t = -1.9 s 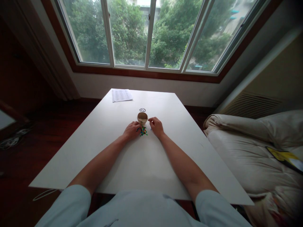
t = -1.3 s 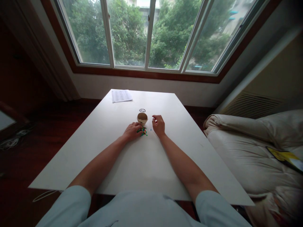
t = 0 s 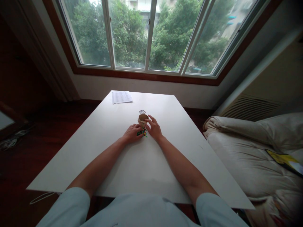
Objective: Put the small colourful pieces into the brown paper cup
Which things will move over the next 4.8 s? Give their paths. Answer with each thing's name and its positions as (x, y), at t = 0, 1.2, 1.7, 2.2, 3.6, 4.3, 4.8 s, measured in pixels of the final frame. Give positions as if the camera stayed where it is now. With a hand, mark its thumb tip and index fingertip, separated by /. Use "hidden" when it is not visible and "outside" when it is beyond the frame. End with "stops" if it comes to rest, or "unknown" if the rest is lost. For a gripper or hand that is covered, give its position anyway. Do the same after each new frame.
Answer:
left hand: (143, 135)/(144, 131) (141, 132)/(142, 130) (140, 131)/(140, 130) (140, 130)/(140, 130) (135, 135)/(137, 132) stops
right hand: (147, 125)/(145, 120) (148, 127)/(148, 128) stops

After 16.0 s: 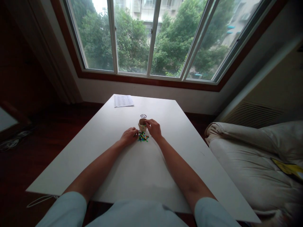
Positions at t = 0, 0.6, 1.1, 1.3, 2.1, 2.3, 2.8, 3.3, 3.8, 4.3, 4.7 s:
right hand: (147, 123)/(145, 122) (149, 126)/(147, 127) (148, 128)/(146, 127) (148, 129)/(146, 126) (148, 129)/(147, 124) (149, 128)/(148, 125) (148, 130)/(148, 123) (149, 128)/(150, 125) (148, 130)/(148, 123) (150, 128)/(149, 125) (152, 128)/(150, 126)

